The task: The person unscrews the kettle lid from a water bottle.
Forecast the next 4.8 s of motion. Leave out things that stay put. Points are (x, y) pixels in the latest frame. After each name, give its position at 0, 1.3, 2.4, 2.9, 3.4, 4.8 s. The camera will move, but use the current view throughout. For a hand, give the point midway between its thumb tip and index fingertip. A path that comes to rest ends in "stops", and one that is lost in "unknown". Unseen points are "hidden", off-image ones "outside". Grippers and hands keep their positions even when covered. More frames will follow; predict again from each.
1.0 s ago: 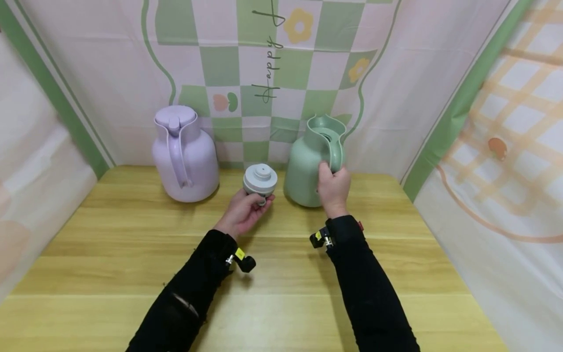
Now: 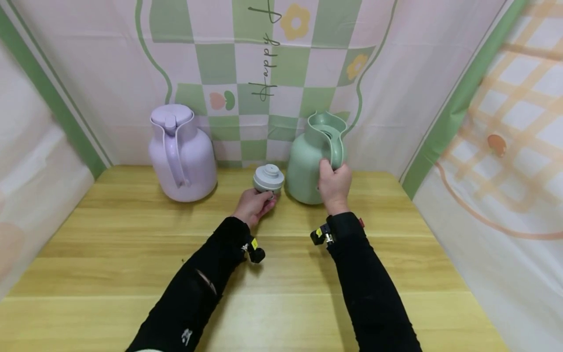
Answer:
left hand: (284, 193) (283, 198) (284, 202) (283, 200) (281, 198) (261, 178)
right hand: (337, 167) (338, 168) (339, 168) (338, 168) (337, 168) (325, 182)

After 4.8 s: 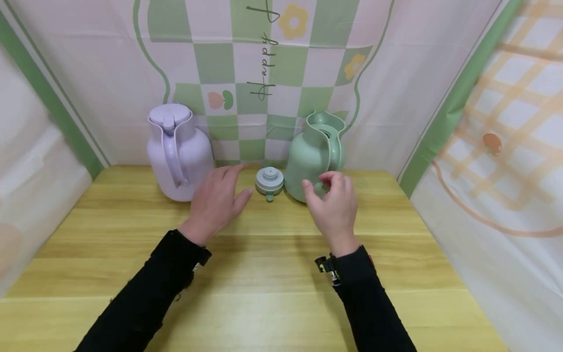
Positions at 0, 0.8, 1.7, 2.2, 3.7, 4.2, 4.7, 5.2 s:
left hand: (260, 178) (251, 205) unknown
right hand: (324, 181) (275, 209) unknown

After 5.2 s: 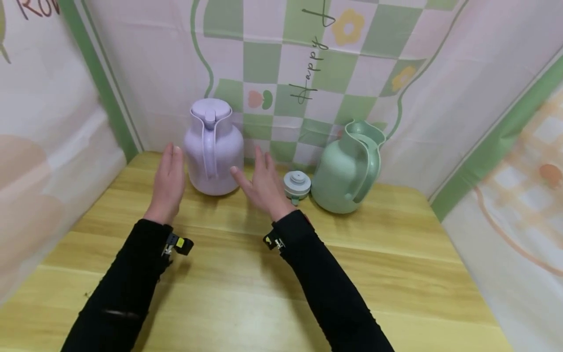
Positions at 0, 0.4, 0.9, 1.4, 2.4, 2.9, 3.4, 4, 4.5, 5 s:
purple thermos kettle: (214, 151) (214, 151) (214, 151) (213, 151) (217, 155) (222, 162) (226, 168) (234, 174) (240, 180) (244, 184)
right hand: (257, 155) (254, 146) (258, 138) (255, 137) (255, 141) (261, 147) (269, 155) (278, 164) (284, 169) (292, 169)

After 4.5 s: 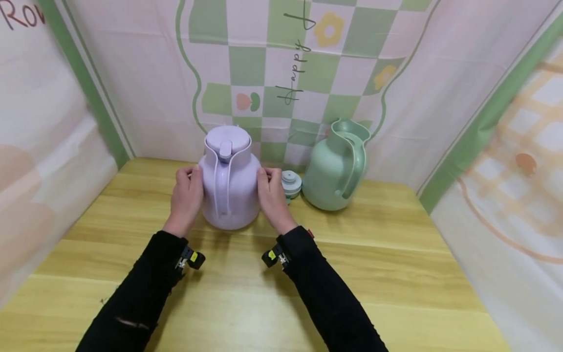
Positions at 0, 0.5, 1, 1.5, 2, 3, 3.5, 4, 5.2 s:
purple thermos kettle: (230, 181) (234, 185) (240, 190) (248, 194) (254, 196) (276, 196) (282, 195) stops
left hand: (208, 166) (214, 165) (222, 171) (228, 174) (236, 177) (259, 177) (265, 176) stops
right hand: (273, 169) (281, 169) (288, 171) (292, 177) (299, 180) (320, 181) (326, 180) stops

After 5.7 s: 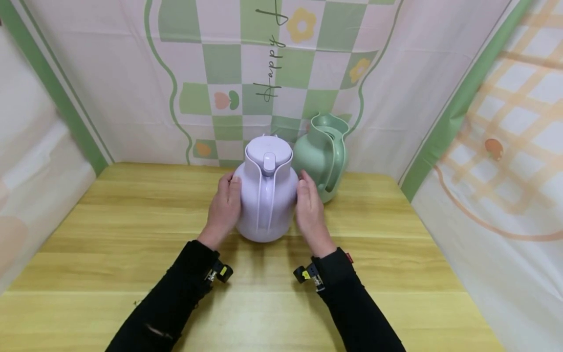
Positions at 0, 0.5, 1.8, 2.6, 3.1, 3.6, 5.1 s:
left hand: (247, 174) (246, 173) (248, 174) (248, 175) (248, 175) (251, 175) (270, 127)
right hand: (314, 174) (312, 176) (272, 202) (259, 208) (262, 208) (271, 208) (273, 210)

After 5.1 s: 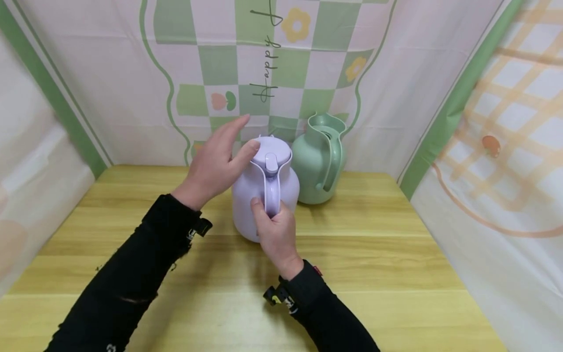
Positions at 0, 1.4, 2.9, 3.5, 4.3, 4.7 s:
left hand: (265, 128) (305, 147) (296, 155) stops

